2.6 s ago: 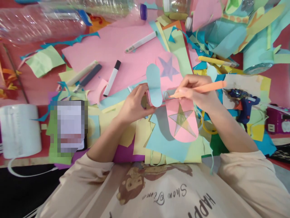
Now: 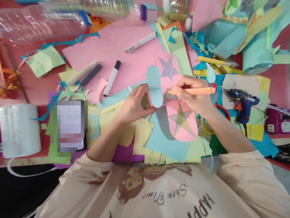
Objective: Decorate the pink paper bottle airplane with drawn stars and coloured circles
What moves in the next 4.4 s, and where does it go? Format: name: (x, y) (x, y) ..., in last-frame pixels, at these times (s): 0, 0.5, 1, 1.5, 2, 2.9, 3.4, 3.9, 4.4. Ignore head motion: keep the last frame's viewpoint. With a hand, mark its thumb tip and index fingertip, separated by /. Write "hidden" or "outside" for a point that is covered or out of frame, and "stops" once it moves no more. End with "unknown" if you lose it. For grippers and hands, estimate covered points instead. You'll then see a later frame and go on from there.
orange marker: (192, 91) (193, 93) (193, 91) (193, 92) (194, 90) (203, 84) (199, 86) (197, 86) (197, 88)
right hand: (173, 88)/(181, 96) (171, 93)/(182, 100) (174, 88)/(182, 96) (173, 91)/(181, 98) (175, 88)/(182, 97) (181, 78)/(179, 84) (173, 82)/(182, 90) (174, 85)/(183, 92) (173, 87)/(182, 94)

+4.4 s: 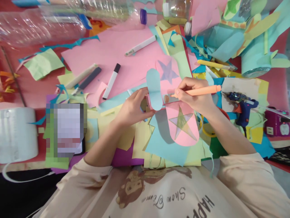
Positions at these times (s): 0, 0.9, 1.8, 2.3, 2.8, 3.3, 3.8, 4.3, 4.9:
orange marker: (197, 92) (203, 88) (200, 90) (200, 91) (199, 92) (214, 83) (197, 92) (196, 94) (197, 91)
right hand: (173, 91)/(182, 98) (178, 89)/(185, 97) (176, 87)/(188, 96) (178, 89)/(190, 98) (178, 93)/(188, 100) (187, 80)/(192, 90) (175, 88)/(185, 97) (175, 93)/(188, 100) (174, 88)/(184, 95)

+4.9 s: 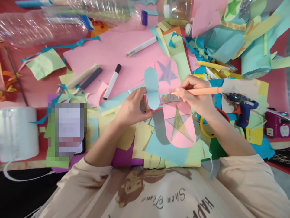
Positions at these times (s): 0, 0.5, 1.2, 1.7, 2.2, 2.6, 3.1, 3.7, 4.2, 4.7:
right hand: (174, 89)/(184, 96) (174, 94)/(185, 101) (174, 91)/(186, 98) (173, 92)/(184, 100) (172, 95)/(184, 101) (172, 92)/(182, 97) (177, 89)/(187, 98) (175, 91)/(188, 99) (175, 92)/(188, 99) (174, 89)/(188, 97)

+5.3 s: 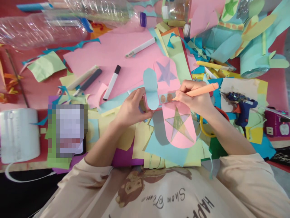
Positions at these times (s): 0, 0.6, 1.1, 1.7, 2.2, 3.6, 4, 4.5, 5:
orange marker: (196, 93) (197, 91) (210, 85) (198, 91) (195, 94) (199, 90) (198, 90) (196, 93) (195, 94)
right hand: (175, 93)/(188, 99) (176, 92)/(187, 99) (182, 82)/(190, 90) (175, 87)/(187, 96) (173, 92)/(185, 100) (176, 86)/(188, 96) (176, 86)/(188, 96) (175, 89)/(187, 98) (175, 91)/(187, 99)

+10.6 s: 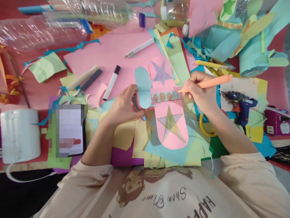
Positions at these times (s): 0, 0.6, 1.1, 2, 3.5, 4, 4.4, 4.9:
orange marker: (205, 85) (198, 89) (198, 91) (202, 86) (199, 90) stops
right hand: (181, 81)/(193, 93) (176, 86)/(190, 95) (176, 90)/(192, 97) (180, 85)/(192, 95) (177, 90)/(191, 97) (178, 86)/(190, 96) (179, 85)/(190, 95) (178, 88)/(192, 97)

